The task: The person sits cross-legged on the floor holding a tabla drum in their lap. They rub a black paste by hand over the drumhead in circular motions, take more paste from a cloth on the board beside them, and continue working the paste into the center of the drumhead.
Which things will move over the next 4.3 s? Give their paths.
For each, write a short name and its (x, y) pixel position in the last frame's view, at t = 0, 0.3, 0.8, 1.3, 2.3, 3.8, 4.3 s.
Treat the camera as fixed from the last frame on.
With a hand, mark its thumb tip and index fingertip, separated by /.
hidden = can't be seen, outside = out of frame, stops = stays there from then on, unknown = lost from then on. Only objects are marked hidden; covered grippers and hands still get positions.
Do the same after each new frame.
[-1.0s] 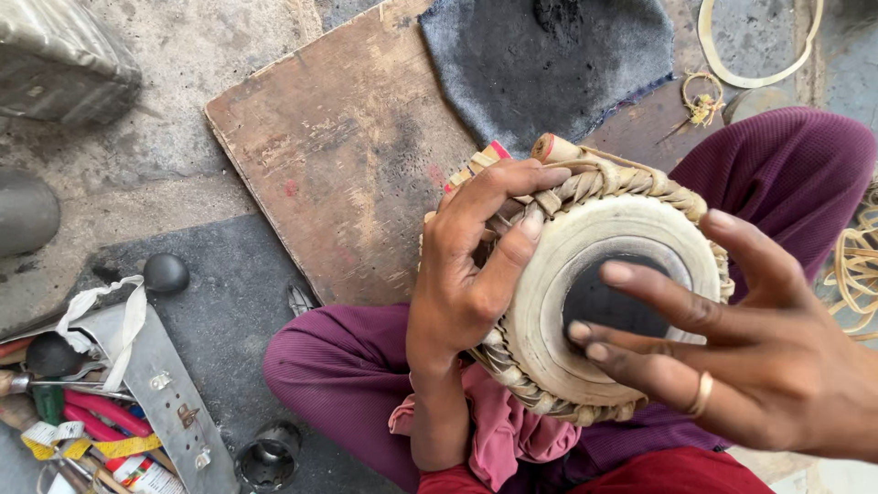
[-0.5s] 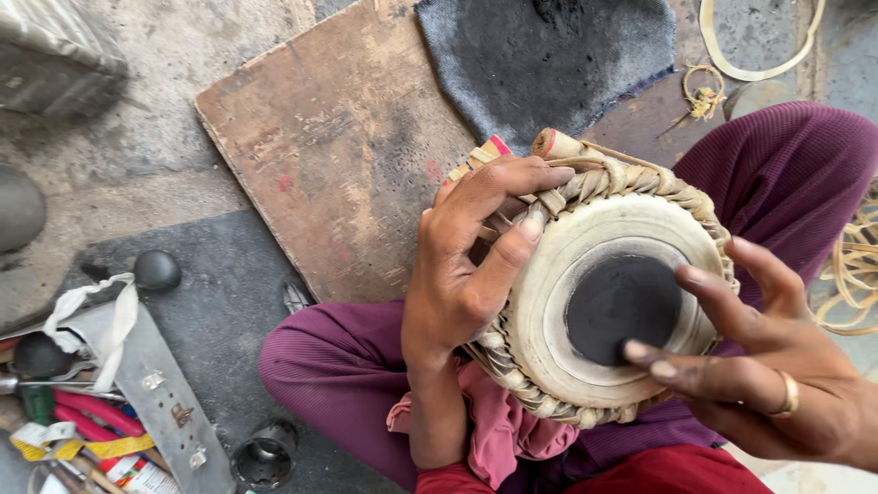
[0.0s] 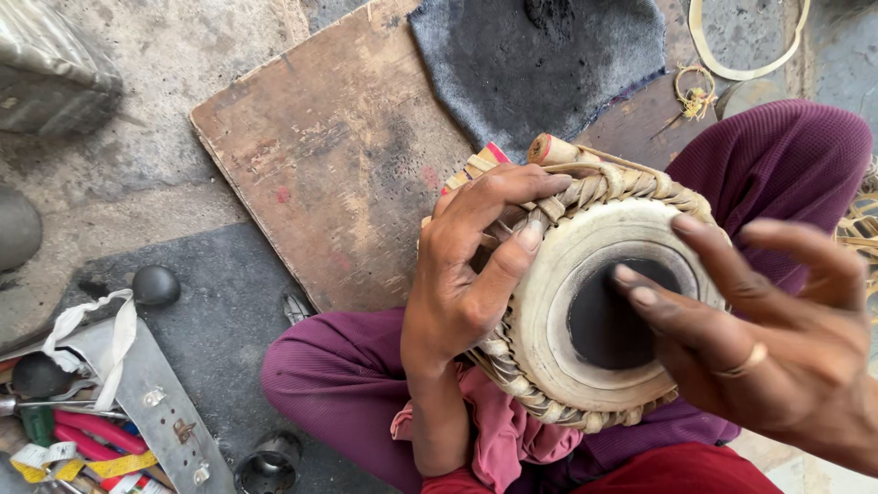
tabla drum: (605, 292) (605, 292) (605, 294) (607, 294) (605, 292) (570, 277) (534, 265)
left hand: (529, 229)/(551, 186) (529, 227)/(548, 191) (525, 229)/(548, 185) (527, 235)/(548, 188) (524, 239)/(545, 189) (467, 213)/(489, 161) (408, 204)/(425, 159)
right hand: (657, 331)/(645, 301) (656, 380)/(644, 358) (674, 326)/(665, 296) (634, 373)/(625, 336) (638, 336)/(627, 309) (644, 363)/(666, 353) (611, 366)/(627, 355)

